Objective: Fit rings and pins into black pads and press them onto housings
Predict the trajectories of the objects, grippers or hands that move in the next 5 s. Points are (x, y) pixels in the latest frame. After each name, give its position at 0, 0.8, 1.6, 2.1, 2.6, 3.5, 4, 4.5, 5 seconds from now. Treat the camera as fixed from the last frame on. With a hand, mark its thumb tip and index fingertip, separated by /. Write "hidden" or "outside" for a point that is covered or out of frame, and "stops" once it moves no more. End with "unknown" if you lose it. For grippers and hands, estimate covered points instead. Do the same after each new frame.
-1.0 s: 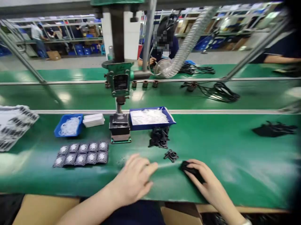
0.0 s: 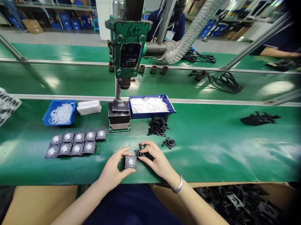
press lever with red knob: (166, 22) (166, 22) (166, 22) (153, 20) (142, 18) stops
black cover pad with spout: (142, 154) (131, 162) (117, 101) (119, 96) (120, 97) (259, 112) (259, 111) stops
black housing with white impeller: (131, 162) (125, 163) (116, 108) (118, 102) (120, 103) (253, 117) (253, 115) stops
left hand: (133, 170)/(130, 149) (133, 169)/(129, 150) (122, 111)/(116, 100) (125, 103)/(119, 95) (125, 105)/(119, 98) unknown
right hand: (140, 156)/(141, 154) (131, 167)/(131, 162) unknown

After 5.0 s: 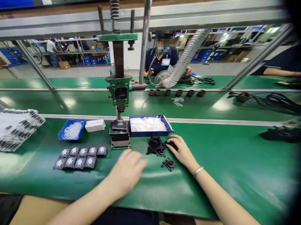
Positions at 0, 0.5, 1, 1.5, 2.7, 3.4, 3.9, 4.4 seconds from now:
press lever with red knob: (145, 41) (145, 41) (145, 41) (145, 41) (142, 27) (185, 68) (141, 26) (141, 26)
black cover pad with spout: (170, 145) (137, 168) (137, 164) (122, 167) (115, 117) (115, 118) (118, 134) hidden
black housing with white impeller: (102, 151) (120, 164) (125, 173) (118, 172) (116, 122) (116, 123) (114, 138) hidden
left hand: (137, 168)/(144, 163) (122, 169)/(126, 156) (127, 179)/(125, 159) (127, 179)/(125, 159) (122, 122)/(119, 115) (122, 122)/(118, 115) (127, 139)/(124, 130) (120, 161)/(115, 141)
right hand: (167, 142)/(168, 141) (140, 163)/(141, 165) (138, 167)/(139, 165) (122, 174)/(123, 169) outside (142, 79)/(186, 23) (125, 136)/(136, 110) unknown

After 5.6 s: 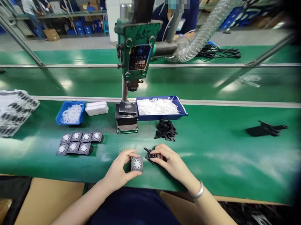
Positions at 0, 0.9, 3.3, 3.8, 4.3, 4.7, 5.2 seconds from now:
black cover pad with spout: (152, 156) (137, 163) (207, 128) (272, 121) (281, 113) stops
black housing with white impeller: (137, 164) (131, 165) (196, 127) (260, 125) (271, 117) stops
left hand: (140, 173)/(137, 152) (139, 171)/(136, 153) (176, 151)/(182, 142) unknown
right hand: (152, 157)/(151, 155) (135, 168)/(137, 164) (205, 133)/(211, 128) (273, 119)/(279, 119) (254, 108)/(264, 108) (173, 135)/(171, 128) (174, 132)/(171, 131)

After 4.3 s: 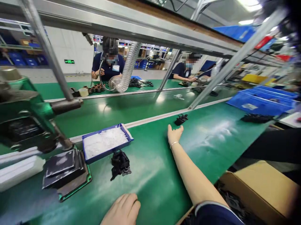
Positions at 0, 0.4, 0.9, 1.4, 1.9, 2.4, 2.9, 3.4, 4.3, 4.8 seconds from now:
press lever with red knob: (49, 53) (49, 53) (49, 53) (49, 53) (49, 53) (49, 53) (49, 53) (49, 53) (98, 99) (112, 103)
black cover pad with spout: hidden (120, 175) (122, 183) outside outside outside outside outside outside outside
black housing with white impeller: outside outside outside outside outside outside outside outside (25, 185) (22, 189)
right hand: (166, 124)/(170, 122) (123, 172)/(121, 162) (123, 169)/(123, 166) (116, 215)/(112, 214) outside/(100, 224) outside outside outside unknown

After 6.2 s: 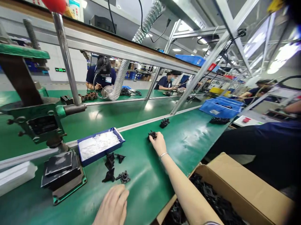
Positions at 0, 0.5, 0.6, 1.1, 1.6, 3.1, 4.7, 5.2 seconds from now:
press lever with red knob: (65, 50) (65, 50) (65, 50) (65, 50) (65, 50) hidden (105, 64) hidden
black cover pad with spout: (153, 134) (162, 124) stops
black housing with white impeller: (151, 138) (161, 126) stops
black cover pad with spout: (120, 158) (120, 158) (120, 158) (120, 158) (129, 158) outside (61, 153) (60, 153)
black housing with white impeller: outside outside outside outside outside outside (61, 160) (61, 160)
right hand: (150, 133)/(153, 133) (162, 124)/(166, 123) (163, 123)/(167, 122) (137, 140)/(137, 140) (128, 166)/(125, 161) outside (77, 16)/(47, 24) unknown

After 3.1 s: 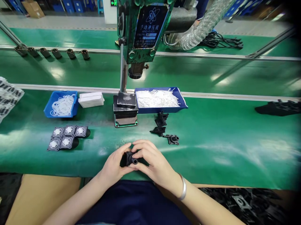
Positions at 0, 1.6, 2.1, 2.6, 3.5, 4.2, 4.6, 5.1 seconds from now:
black cover pad with spout: (132, 159) (127, 89) (127, 89) (126, 89) (250, 108) (271, 104) (284, 102) (284, 102)
black housing with white impeller: (125, 161) (125, 95) (126, 95) (124, 96) (240, 111) (262, 108) (274, 106) (274, 106)
left hand: (136, 167)/(130, 145) (132, 96)/(125, 85) (133, 96)/(125, 85) (130, 95)/(124, 86) (165, 146)/(175, 143) unknown

